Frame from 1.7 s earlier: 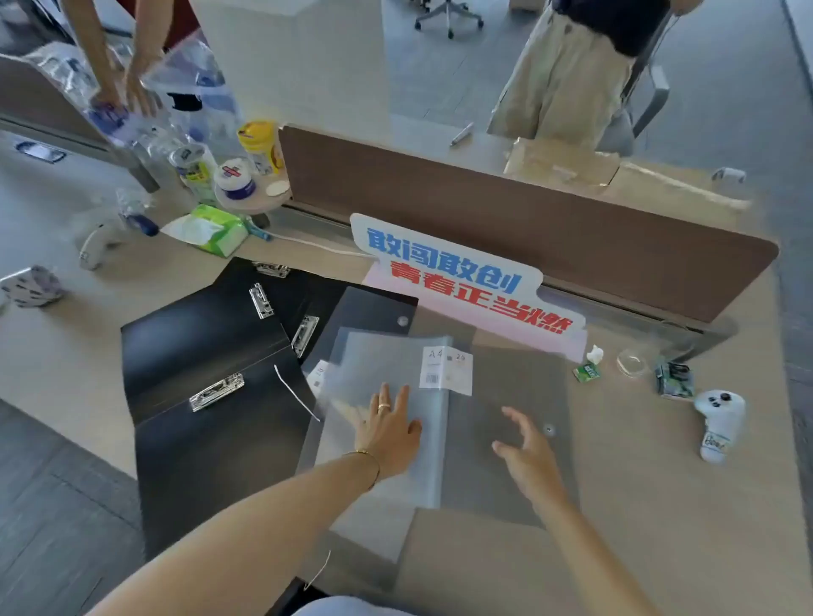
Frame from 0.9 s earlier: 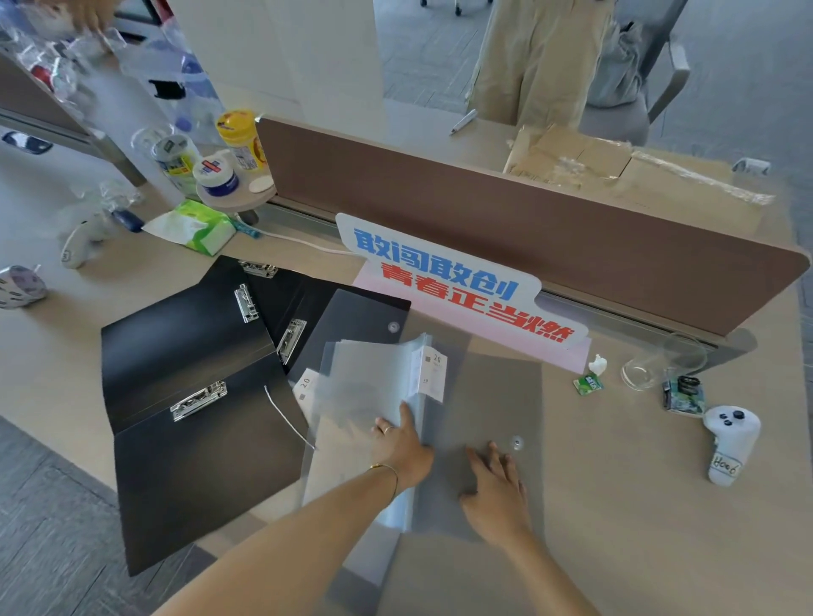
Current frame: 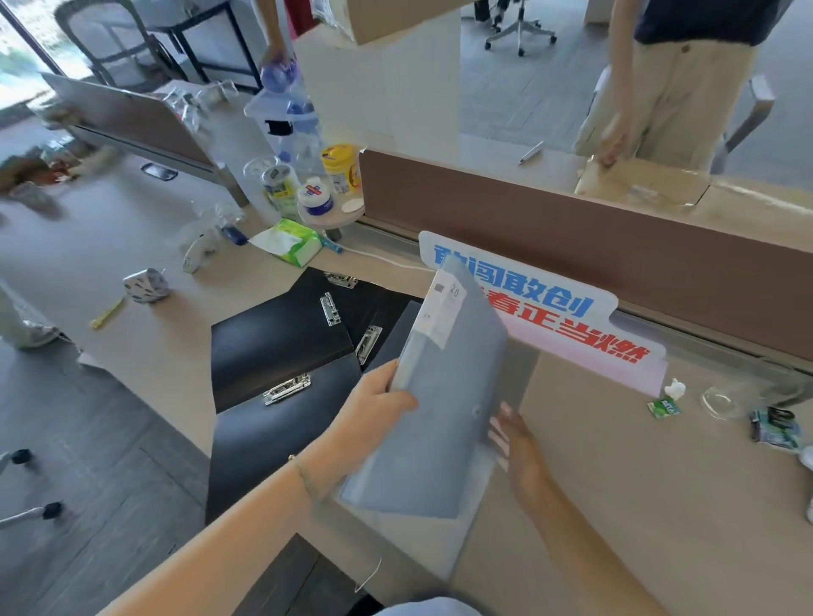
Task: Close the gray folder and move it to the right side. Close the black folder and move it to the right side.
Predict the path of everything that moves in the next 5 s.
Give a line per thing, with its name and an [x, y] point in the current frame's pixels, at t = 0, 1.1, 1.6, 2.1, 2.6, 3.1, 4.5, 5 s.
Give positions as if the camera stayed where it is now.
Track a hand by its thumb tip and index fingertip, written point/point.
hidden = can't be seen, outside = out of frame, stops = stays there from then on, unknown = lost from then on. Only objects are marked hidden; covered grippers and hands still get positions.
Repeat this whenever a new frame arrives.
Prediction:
translucent gray folder: [434, 400] [670, 548] [693, 551] [580, 444] stops
black folder with metal clips: [282, 391] [282, 391] [282, 391] [282, 391] [282, 391] [282, 391] [308, 384] [303, 378]
left hand: [411, 410]/[427, 384] [575, 514]/[574, 495] [592, 527]/[594, 463] [604, 518]/[602, 458] [484, 418]/[476, 370] [294, 409]/[281, 379] [156, 367]/[183, 374] [135, 340]/[177, 360]
right hand: [495, 417]/[496, 406] [710, 577]/[722, 576] [703, 590]/[756, 549] [696, 582]/[733, 537] [560, 441]/[577, 386] [402, 400]/[400, 356] [350, 402]/[360, 362] [388, 409]/[420, 375]

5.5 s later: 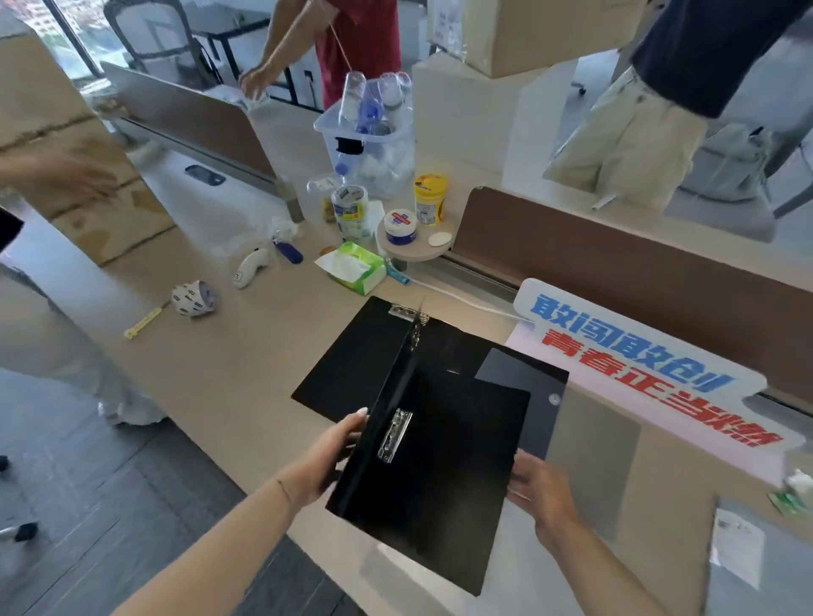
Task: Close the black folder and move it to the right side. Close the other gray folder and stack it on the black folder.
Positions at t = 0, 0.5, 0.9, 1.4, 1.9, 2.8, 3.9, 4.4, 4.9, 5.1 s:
black folder with metal clips: [429, 457] [445, 466] [453, 462] [596, 508] outside outside [810, 603] stops
translucent gray folder: [553, 470] [553, 470] [553, 470] [553, 470] [553, 470] [553, 470] [553, 470] [553, 470] [510, 505] [508, 509]
left hand: [369, 412]/[380, 434] [386, 452]/[392, 435] [388, 414]/[394, 412] [545, 469]/[530, 427] [764, 598]/[729, 501] outside/[752, 561] [623, 519]/[618, 457] [463, 554]/[453, 505] [484, 570]/[456, 505] [493, 568]/[457, 505]
right hand: [517, 468]/[504, 455] [503, 461]/[506, 448] [525, 443]/[520, 424] [719, 505]/[714, 486] outside outside [723, 556]/[734, 493] [559, 505]/[547, 453] [510, 515]/[510, 455] [518, 515]/[506, 467]

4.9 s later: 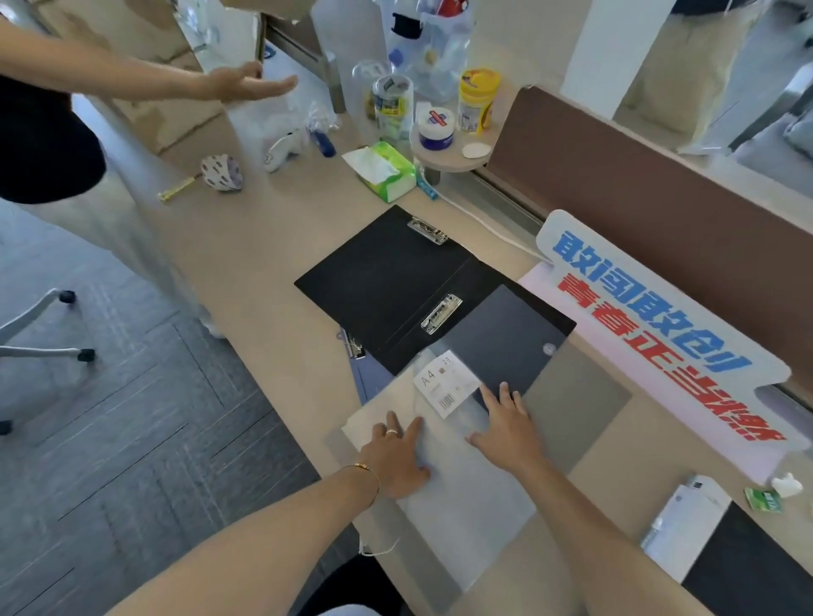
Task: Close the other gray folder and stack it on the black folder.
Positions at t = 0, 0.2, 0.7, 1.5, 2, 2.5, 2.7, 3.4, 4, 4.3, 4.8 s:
translucent gray folder: [470, 425] [466, 428] [459, 444] [451, 424] [492, 424] [608, 466] [674, 507] outside outside outside outside
left hand: [427, 470]/[420, 413] [435, 470]/[421, 413] [450, 402]/[422, 382] [404, 383]/[404, 337] [425, 371]/[439, 329] [532, 408]/[528, 365] [590, 434]/[591, 392] [690, 575]/[727, 568] [676, 571]/[711, 564] [671, 580]/[684, 528] [672, 572]/[691, 521]
right hand: [468, 434]/[486, 384] [474, 435]/[478, 393] [472, 422]/[460, 403] [491, 405]/[492, 370] [572, 427]/[561, 426] [722, 489]/[713, 465] [800, 551]/[799, 520] outside outside outside outside

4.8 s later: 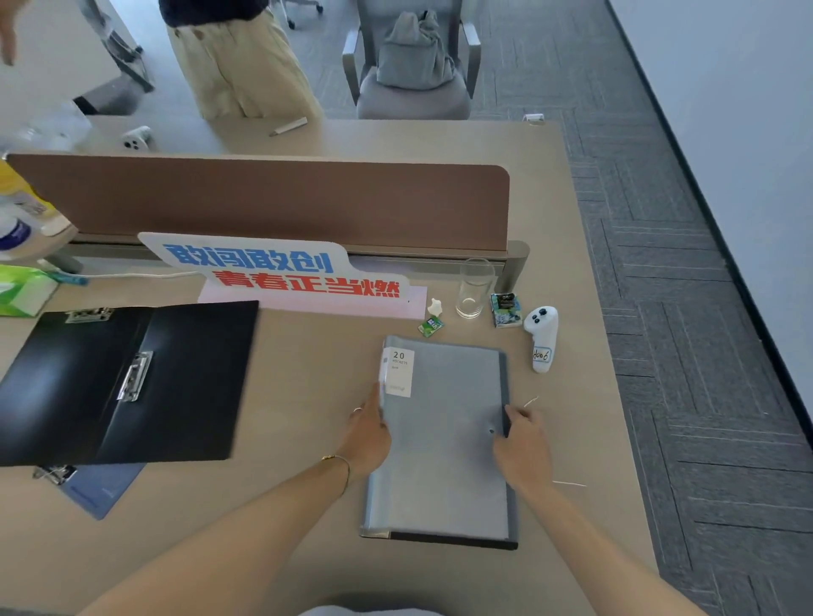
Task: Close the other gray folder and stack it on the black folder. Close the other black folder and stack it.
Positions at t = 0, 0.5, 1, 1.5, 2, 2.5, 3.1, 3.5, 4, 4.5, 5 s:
translucent gray folder: [443, 439] [433, 411] stops
black folder with metal clips: [123, 385] [123, 385] [123, 385] [123, 385] [140, 386] [112, 380] [152, 385] [161, 392] [179, 394] [172, 396] [182, 407]
left hand: [377, 422]/[378, 379] [334, 388]/[336, 339] [151, 408]/[138, 361] [8, 450]/outside outside outside [25, 378]/[56, 355] [181, 425]/[174, 405] [141, 413]/[142, 382] [106, 375]/[119, 374] [88, 384]/[111, 372]
right hand: [498, 434]/[506, 412] [434, 390]/[424, 343] [257, 394]/[243, 347] [144, 403]/[127, 353] [151, 445]/[149, 398] [161, 438]/[146, 397] [217, 410]/[226, 375] [225, 406]/[232, 375] [221, 430]/[214, 404] [214, 445]/[226, 411] [246, 391]/[271, 380]

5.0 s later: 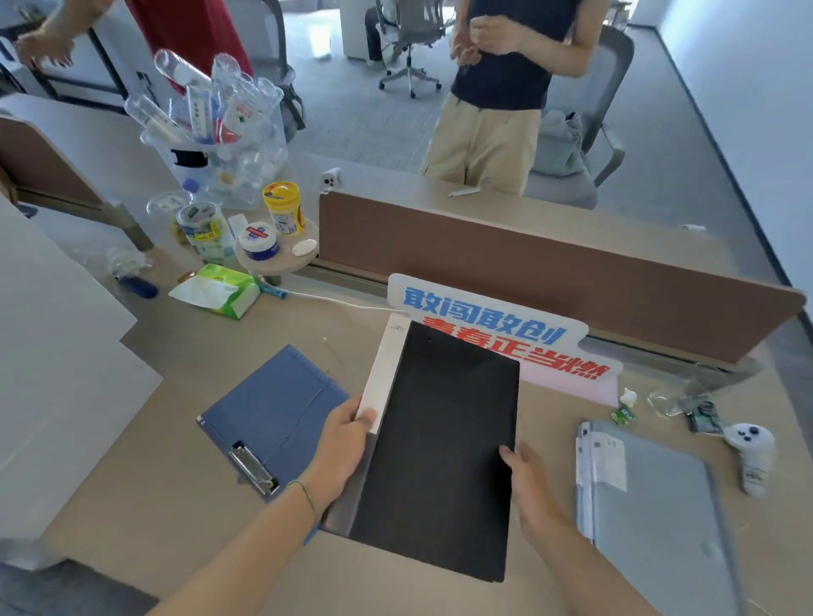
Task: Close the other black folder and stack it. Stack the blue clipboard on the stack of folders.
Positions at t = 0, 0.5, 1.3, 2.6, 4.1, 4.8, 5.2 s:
black folder with metal clips: [432, 451] [612, 530] [681, 554] [693, 543] stops
blue clipboard: [280, 425] [280, 425] [280, 425] [280, 425] [322, 447] [320, 445] [347, 440]
left hand: [367, 410]/[383, 402] [537, 474]/[549, 472] [621, 514]/[617, 500] [553, 492]/[543, 441] [243, 456]/[247, 459] [243, 449]/[243, 440] [255, 443]/[260, 429]
right hand: [498, 451]/[503, 441] [692, 527]/[690, 511] [750, 590]/[745, 551] [651, 524]/[649, 478] [352, 432]/[348, 402] [360, 426]/[353, 394] [375, 363]/[365, 361]

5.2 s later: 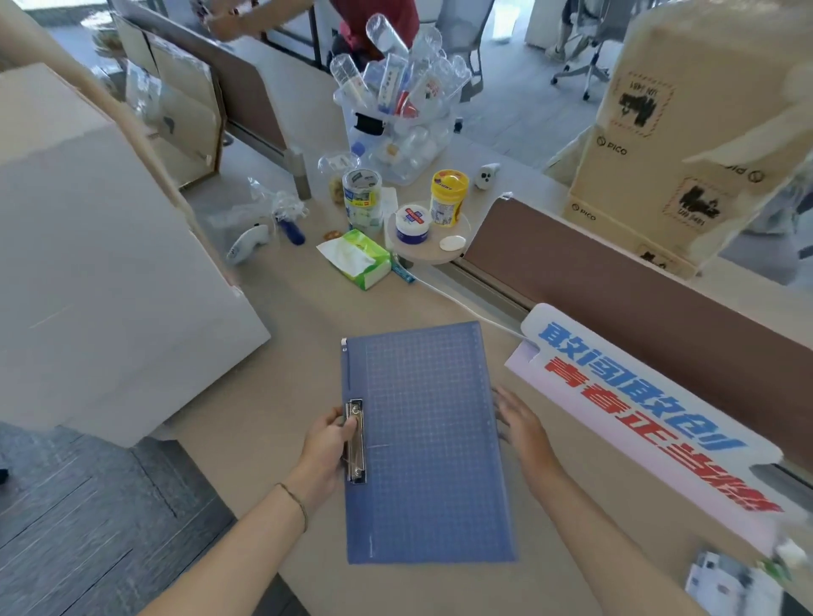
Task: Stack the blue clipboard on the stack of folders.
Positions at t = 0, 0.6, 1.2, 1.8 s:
blue clipboard: [426, 445] [593, 539] outside outside
left hand: [355, 423]/[363, 412] [515, 484]/[526, 478] outside outside
right hand: [497, 395]/[483, 386] [721, 556]/[689, 577] outside outside

